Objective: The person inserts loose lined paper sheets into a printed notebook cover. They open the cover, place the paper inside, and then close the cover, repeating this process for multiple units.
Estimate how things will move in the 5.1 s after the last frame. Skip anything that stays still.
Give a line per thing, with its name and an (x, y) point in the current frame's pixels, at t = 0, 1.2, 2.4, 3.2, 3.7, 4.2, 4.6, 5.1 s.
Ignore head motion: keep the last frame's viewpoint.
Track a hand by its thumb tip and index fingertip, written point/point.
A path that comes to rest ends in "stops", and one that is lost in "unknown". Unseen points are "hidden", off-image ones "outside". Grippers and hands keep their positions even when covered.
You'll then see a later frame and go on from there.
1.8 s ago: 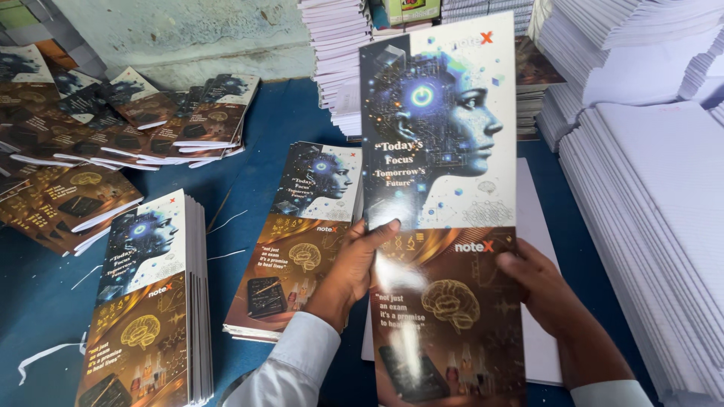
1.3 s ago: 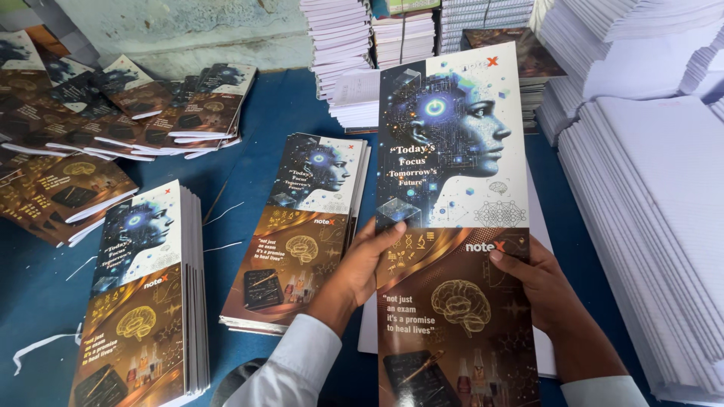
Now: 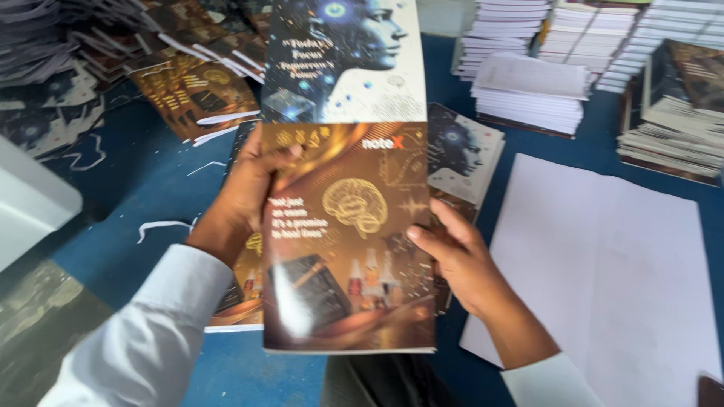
notebook with printed noteX cover: (347, 130) (261, 213) (259, 209) (262, 209) (253, 204) (255, 213) stops
left hand: (300, 152)/(294, 116) (218, 205)/(217, 196) (219, 205)/(201, 198) (224, 208)/(192, 196) (291, 188)/(277, 154) (460, 248)/(450, 204) (525, 315)/(516, 279) (501, 319)/(490, 301)
right hand: (412, 233)/(418, 200) (267, 241)/(282, 226) (265, 242)/(280, 226) (262, 242)/(283, 216) (384, 219)/(397, 194) (541, 309)/(551, 282) (595, 372)/(604, 348) (561, 380)/(570, 355)

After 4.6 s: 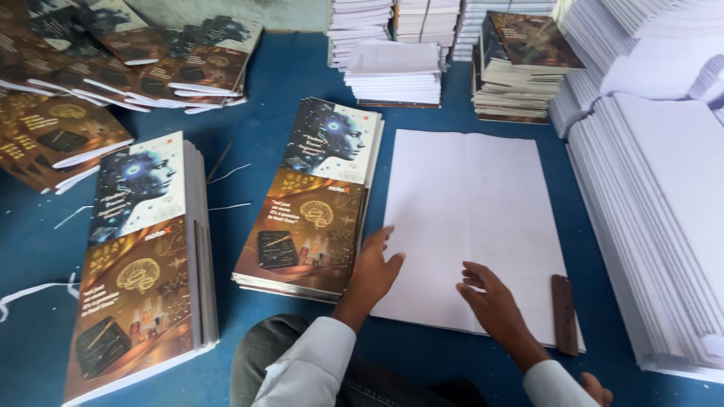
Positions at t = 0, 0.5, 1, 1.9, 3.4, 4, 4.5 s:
left hand: (400, 256)/(389, 229) (393, 268)/(384, 257) (401, 264)/(385, 259) (395, 267)/(381, 266) (396, 236)/(389, 255) (397, 244)/(395, 250) (390, 238)/(387, 243)
right hand: (460, 285)/(466, 265) (440, 301)/(446, 279) (422, 324)/(428, 294) (430, 322)/(428, 297) (444, 295)/(444, 299) (524, 280)/(543, 270) (560, 300)/(576, 286)

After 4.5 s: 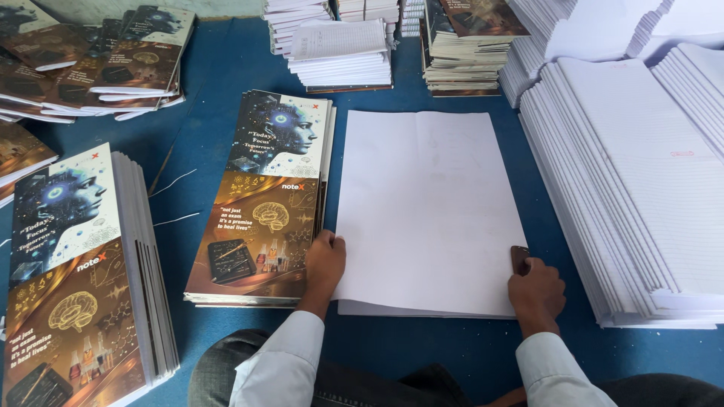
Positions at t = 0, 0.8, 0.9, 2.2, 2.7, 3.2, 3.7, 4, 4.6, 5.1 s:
white index sheet: (424, 206) (419, 210) (419, 211) (405, 215) (409, 215) (411, 215) (413, 218) (414, 218) (418, 220) (403, 212)
folded bundle of lined paper: (647, 158) (647, 158) (647, 158) (647, 158) (647, 158) (652, 164) (646, 174) (635, 178) (626, 167) (564, 114)
left hand: (341, 237)/(339, 242) (335, 233)/(330, 234) (338, 235)/(335, 236) (361, 240)/(366, 218) (370, 247)/(371, 223) (371, 249)/(373, 226) (375, 252)/(379, 226) (376, 255)/(383, 228) (378, 257)/(385, 231) (381, 256)/(389, 232)
right hand: (515, 279)/(529, 263) (484, 275)/(493, 260) (482, 277)/(491, 261) (639, 216)/(654, 201) (633, 213)/(650, 207) (690, 221)/outside (670, 211)/(721, 227) (653, 219)/(698, 232) (665, 178)/(670, 171) (599, 118)/(592, 104)

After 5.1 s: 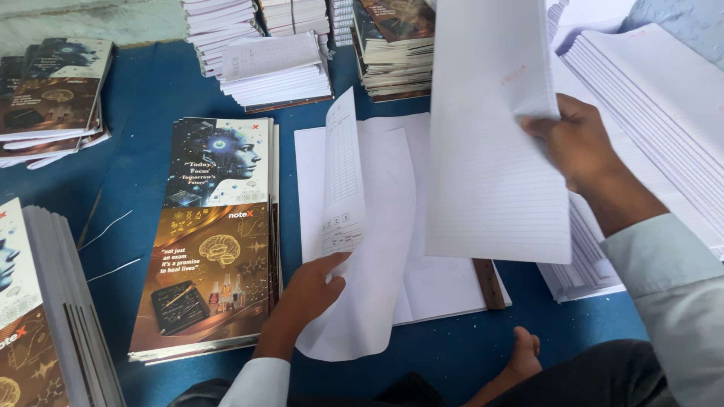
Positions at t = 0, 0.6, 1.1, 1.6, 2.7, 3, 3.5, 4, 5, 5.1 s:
white index sheet: (356, 232) (353, 234) (354, 235) (342, 224) (345, 230) (350, 230) (366, 231) (372, 238) stops
folded bundle of lined paper: (496, 119) (442, 114) (437, 177) (411, 211) (402, 225) (402, 222) (413, 228) (398, 236) (384, 240) (384, 240)
left hand: (340, 279)/(346, 253) (355, 284)/(363, 258) (330, 263)/(339, 237) (323, 267)/(334, 236) (297, 243)/(311, 246) (308, 250)/(319, 255) (319, 261)/(327, 263) (332, 264)/(332, 265) stops
right hand: (527, 120)/(520, 106) (464, 114)/(461, 102) (457, 187)/(456, 180) (432, 221)/(431, 212) (414, 232)/(414, 229) (414, 233)/(414, 228) (407, 240)/(406, 234) (412, 243)/(409, 242) (421, 255)/(401, 238) (422, 255)/(402, 238)

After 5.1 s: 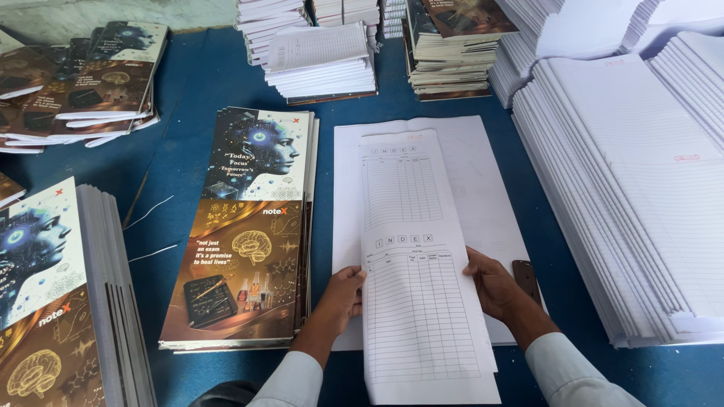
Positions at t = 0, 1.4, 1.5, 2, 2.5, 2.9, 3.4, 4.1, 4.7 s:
white index sheet: (414, 249) (417, 249) (417, 249) (412, 239) (397, 236) (397, 232) (394, 228) stops
folded bundle of lined paper: (421, 251) (422, 251) (422, 251) (417, 239) (399, 232) (399, 228) stops
left hand: (364, 271)/(368, 271) (367, 272)/(372, 269) (367, 274)/(373, 270) (359, 254)/(366, 245) (345, 230)/(356, 225) (326, 221)/(349, 219) (320, 218)/(344, 215) stops
right hand: (464, 272)/(440, 250) (449, 257)/(445, 265) (447, 257)/(440, 266) (441, 250)/(436, 242) (436, 258)/(429, 244) (439, 260)/(430, 248) (441, 264)/(431, 254) stops

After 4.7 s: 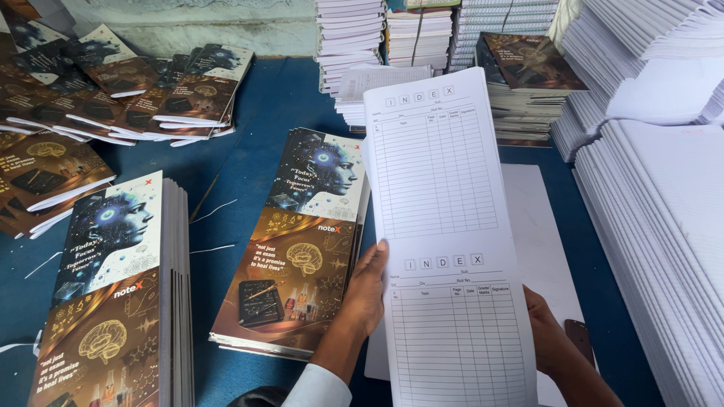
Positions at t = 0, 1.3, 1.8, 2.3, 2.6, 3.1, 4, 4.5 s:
white index sheet: (448, 260) (449, 262) (447, 261) (513, 274) (552, 309) (538, 315) (481, 272) (470, 300)
folded bundle of lined paper: (450, 260) (449, 262) (447, 261) (513, 274) (552, 309) (538, 315) (481, 272) (470, 300)
left hand: (382, 242)/(399, 241) (390, 247)/(403, 247) (409, 246)/(412, 246) (476, 251)/(478, 245) (511, 280)/(512, 271) (505, 289)/(503, 281) (447, 252)/(447, 248) (428, 293)/(433, 299)
right hand: (491, 307)/(480, 296) (493, 308)/(480, 298) (479, 307)/(466, 303) (582, 273)/(542, 256) (600, 273)/(556, 257) (597, 271)/(567, 261) (528, 277)/(513, 260) (509, 299)/(505, 290)

